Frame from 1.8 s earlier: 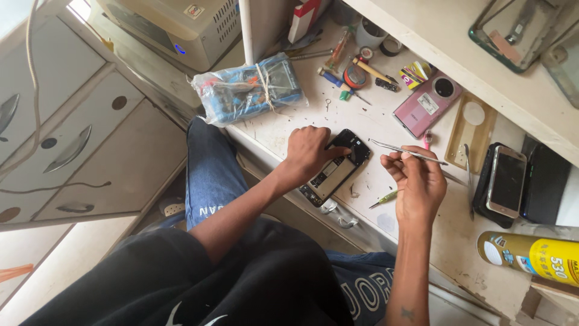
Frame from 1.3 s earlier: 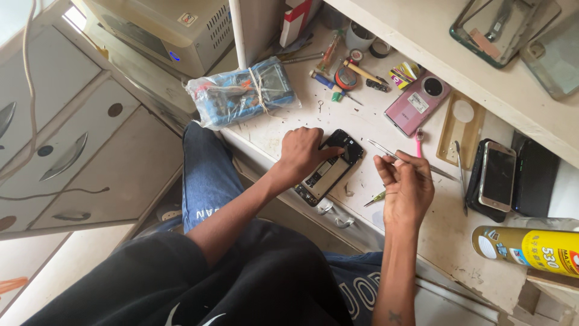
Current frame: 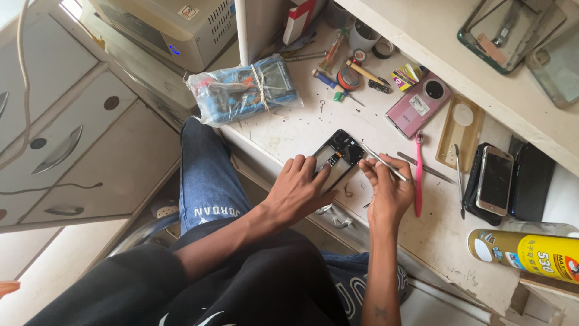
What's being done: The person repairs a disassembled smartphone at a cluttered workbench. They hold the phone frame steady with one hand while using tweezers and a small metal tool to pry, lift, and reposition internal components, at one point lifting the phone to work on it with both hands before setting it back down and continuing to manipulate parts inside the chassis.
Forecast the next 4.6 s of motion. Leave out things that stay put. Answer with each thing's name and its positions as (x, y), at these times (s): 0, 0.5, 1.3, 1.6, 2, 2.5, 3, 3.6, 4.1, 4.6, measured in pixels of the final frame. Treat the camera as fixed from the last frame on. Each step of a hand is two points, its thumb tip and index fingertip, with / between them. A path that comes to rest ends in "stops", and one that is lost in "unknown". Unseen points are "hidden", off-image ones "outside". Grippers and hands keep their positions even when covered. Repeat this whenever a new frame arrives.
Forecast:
curved metal tweezers: (385, 163) (380, 155) (370, 150) (368, 148) (367, 145) (372, 147) (367, 145) (367, 146) (377, 148) (372, 151)
left hand: (333, 194)/(327, 165) (348, 194)/(337, 148) (347, 196)/(338, 149) (349, 196)/(340, 149) (350, 195)/(340, 150) (349, 196)/(340, 150) stops
right hand: (379, 162)/(381, 158) (374, 156)/(375, 150) (363, 150)/(359, 140) (365, 150)/(358, 140) (369, 147)/(355, 138) (375, 149)/(361, 139) (369, 147)/(356, 138) (372, 149)/(357, 139) (373, 149)/(363, 139) (365, 153)/(360, 142)

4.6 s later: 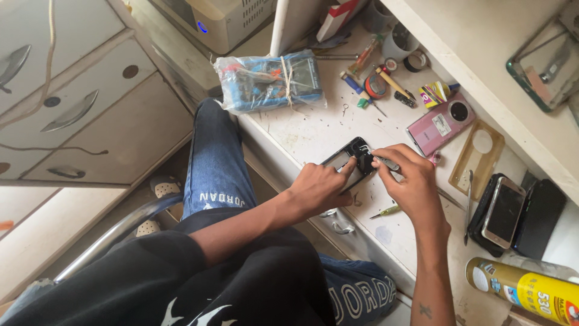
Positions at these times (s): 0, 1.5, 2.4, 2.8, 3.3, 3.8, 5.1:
curved metal tweezers: (385, 162) (374, 154) (378, 182) (374, 157) (372, 149) (374, 145) (370, 145)
left hand: (349, 200)/(351, 153) (330, 193)/(337, 148) (330, 192)/(338, 147) (330, 191)/(337, 149) (333, 191)/(338, 149) stops
right hand: (378, 163)/(376, 152) (366, 158)/(368, 153) (377, 185)/(375, 176) (368, 157)/(369, 150) (369, 151)/(365, 148) (375, 147)/(369, 144) (368, 148)/(364, 144)

